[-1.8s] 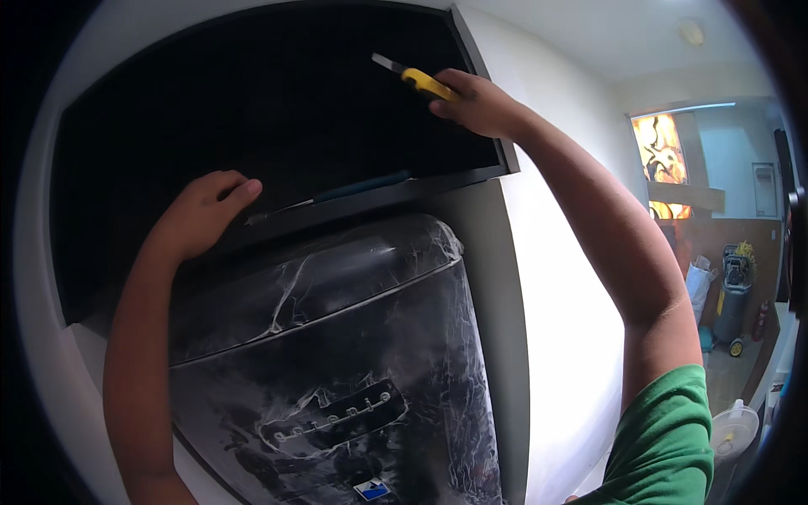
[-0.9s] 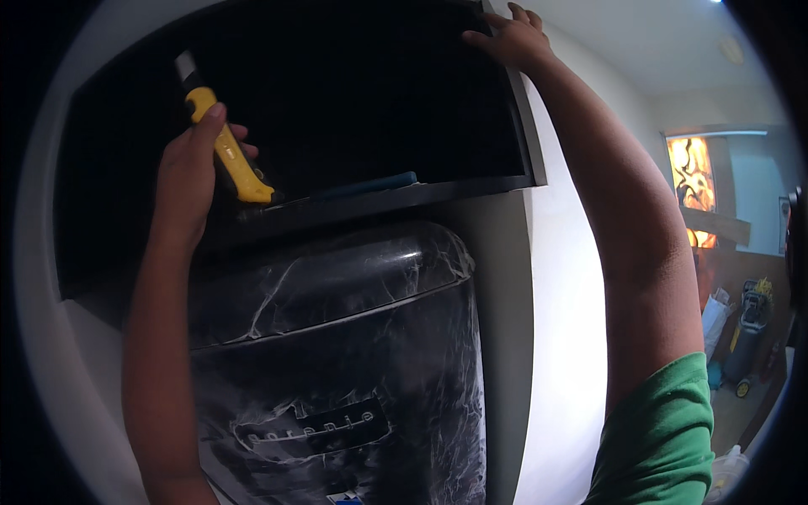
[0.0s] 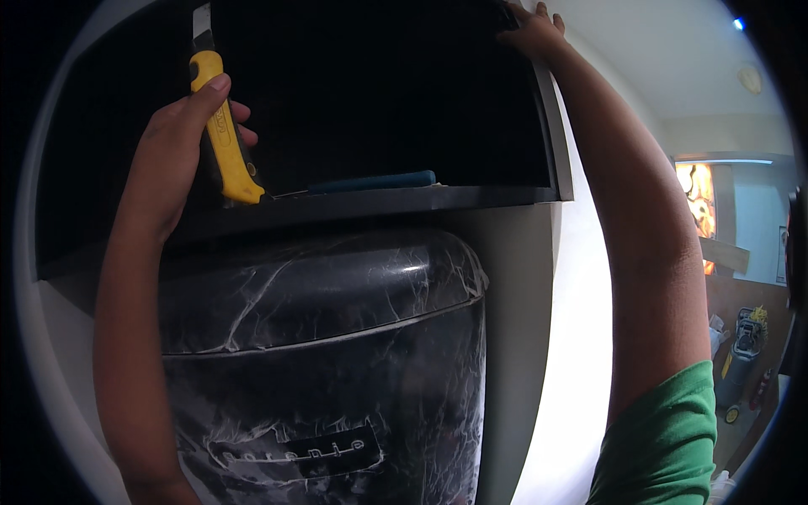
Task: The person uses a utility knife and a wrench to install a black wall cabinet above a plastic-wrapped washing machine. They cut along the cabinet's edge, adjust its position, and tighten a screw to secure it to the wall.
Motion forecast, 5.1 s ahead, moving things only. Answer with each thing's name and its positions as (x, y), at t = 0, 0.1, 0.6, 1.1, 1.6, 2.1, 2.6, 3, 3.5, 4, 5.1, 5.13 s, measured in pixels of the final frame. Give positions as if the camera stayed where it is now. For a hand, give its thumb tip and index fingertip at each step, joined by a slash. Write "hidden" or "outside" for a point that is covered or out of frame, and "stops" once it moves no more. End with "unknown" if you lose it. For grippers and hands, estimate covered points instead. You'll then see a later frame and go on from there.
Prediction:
right hand: (503, 40)/(516, 3) (501, 39)/(515, 3) (501, 33)/(507, 1) (502, 45)/(504, 11) (509, 41)/(503, 5) (443, 131)/(455, 102) (426, 137)/(434, 137) (421, 139)/(434, 145) (524, 97)/(518, 115) unknown

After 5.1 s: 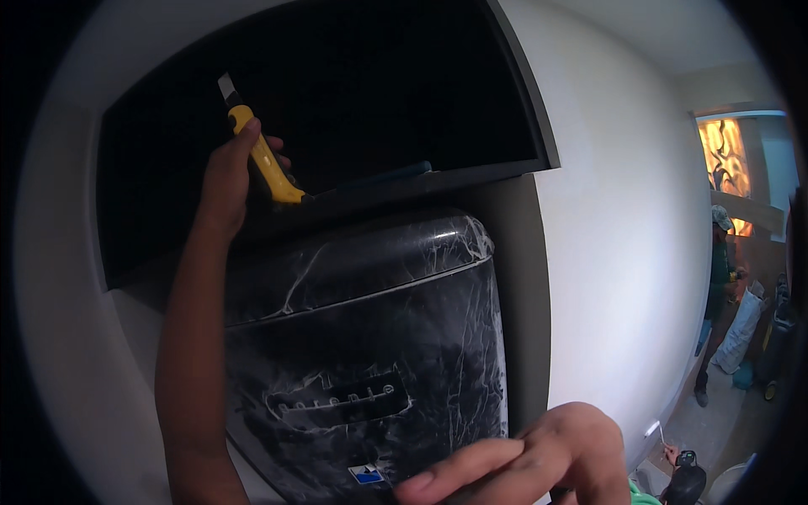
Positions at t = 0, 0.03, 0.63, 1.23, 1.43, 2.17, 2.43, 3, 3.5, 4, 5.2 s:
yellow utility knife: (260, 150) (260, 151) (266, 146) (321, 122) (597, 269) (623, 433) (626, 439) (610, 429) (599, 436) (596, 436) (579, 460)
left hand: (256, 120)/(276, 145) (256, 120)/(276, 145) (260, 114)/(279, 137) (327, 120)/(367, 134) (601, 298)/(565, 305) (239, 31)/(232, 20) (254, 29)/(246, 12) (255, 37)/(246, 10) (246, 32)/(241, 10) (254, 24)/(242, 18) (227, 48)/(222, 28)
right hand: outside outside outside (519, 474)/(519, 474) (547, 397)/(550, 335) (596, 461)/(591, 451) (597, 467)/(593, 458) (578, 462)/(576, 452) (569, 470)/(564, 458) (566, 469)/(562, 458) (548, 491)/(547, 488)

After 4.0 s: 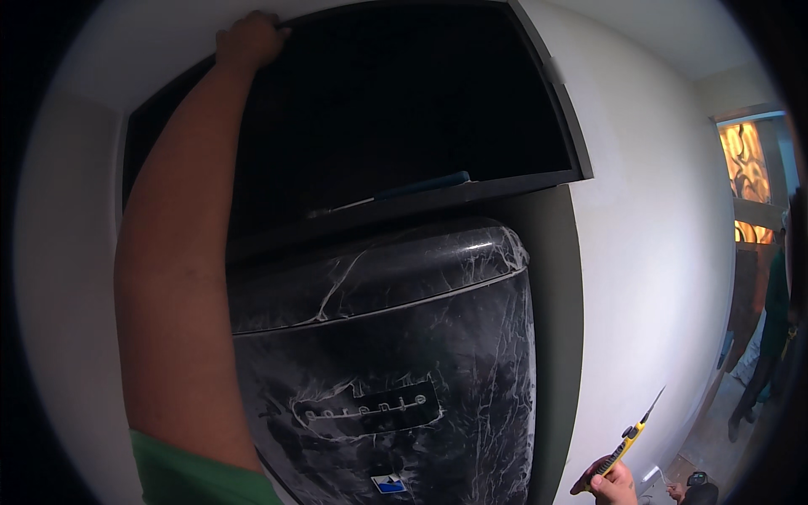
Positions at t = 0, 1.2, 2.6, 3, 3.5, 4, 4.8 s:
yellow utility knife: (622, 448) (604, 473) (612, 466) (629, 466) (633, 474) (635, 472) (578, 450)
left hand: (285, 30)/(272, 24) (258, 54)/(252, 34) (518, 60)/(492, 34) (544, 65)/(518, 39) (523, 39)/(500, 16) (538, 75)/(518, 47) (411, 248)/(389, 220)
right hand: (591, 481)/(587, 470) (572, 504)/(570, 501) (582, 498)/(578, 491) (599, 497)/(596, 488) outside/(601, 493) outside/(604, 493) (563, 488)/(547, 478)

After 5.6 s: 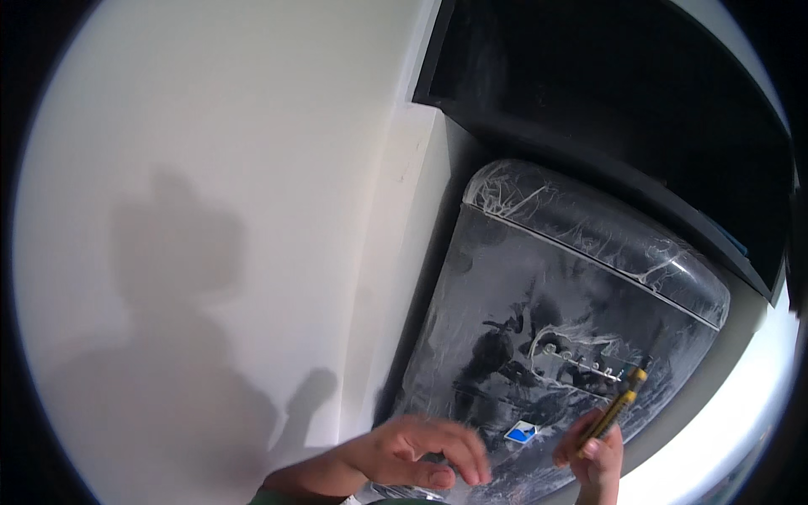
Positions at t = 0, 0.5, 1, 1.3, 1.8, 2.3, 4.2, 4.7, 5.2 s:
yellow utility knife: (611, 414) (575, 419) (527, 482) (506, 479) (484, 473) (483, 478) (511, 479) (599, 476) (597, 467)
left hand: (449, 474)/(476, 481) outside (577, 150)/(574, 116) (583, 165)/(577, 136) (573, 160)/(565, 134) (570, 163)/(564, 135) outside unknown
right hand: (587, 443)/(574, 426) (532, 455)/(530, 436) outside/(488, 497) outside/(471, 489) (455, 494)/(454, 478) (453, 499)/(457, 487) (482, 498)/(479, 489) outside/(562, 473) (578, 502)/(557, 470)

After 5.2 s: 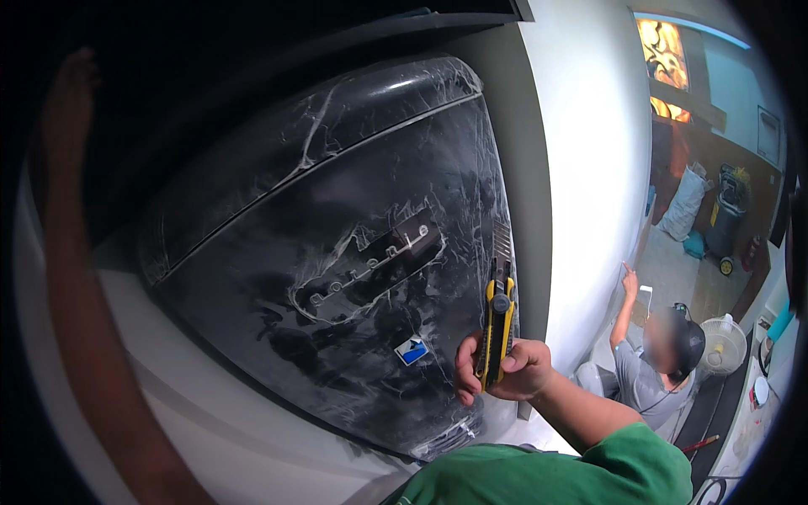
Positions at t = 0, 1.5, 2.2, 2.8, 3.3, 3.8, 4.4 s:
yellow utility knife: (497, 322) (437, 419) (471, 414) (533, 376) (586, 218) outside (123, 63)
blue-handled metal tool: (394, 18) (394, 18) (394, 18) (394, 18) (394, 18) (394, 18) (376, 10)
left hand: (83, 69)/(85, 61) (214, 30)/(200, 63) (220, 53)/(199, 71) (212, 71)/(221, 68) (153, 63)/(157, 70) outside (149, 56)/(126, 70)
right hand: (519, 364)/(461, 363) (441, 449)/(428, 450) (463, 449)/(452, 446) (523, 402)/(523, 405) (600, 247)/(558, 245) outside (329, 23)/(353, 17)

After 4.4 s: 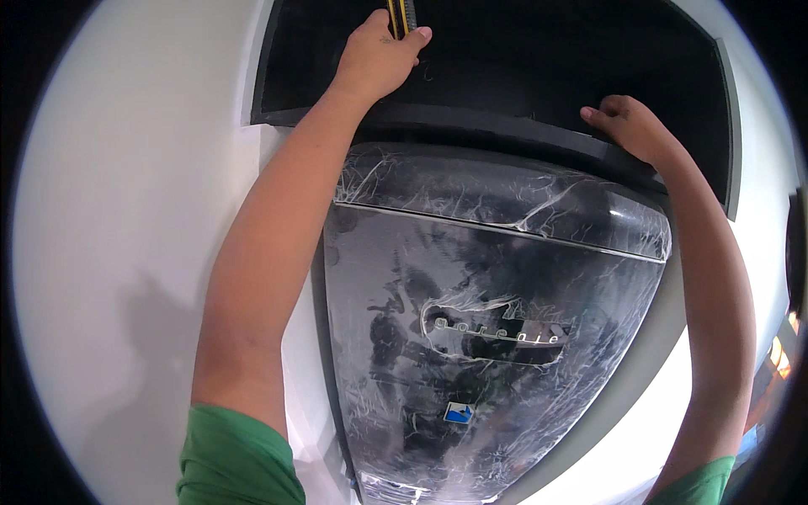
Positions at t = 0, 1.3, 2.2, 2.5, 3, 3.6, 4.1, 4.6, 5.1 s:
yellow utility knife: (401, 18) (385, 10) outside outside stops
blue-handled metal tool: (619, 128) (590, 103) (604, 112) (605, 112) (608, 113) (612, 115) stops
left hand: (430, 34)/(400, 25) (416, 35)/(397, 35) outside outside outside stops
right hand: (582, 117)/(600, 123) (598, 107)/(612, 122) (614, 115)/(630, 128) (617, 117)/(632, 130) (619, 120)/(634, 131) (623, 120)/(639, 133) stops

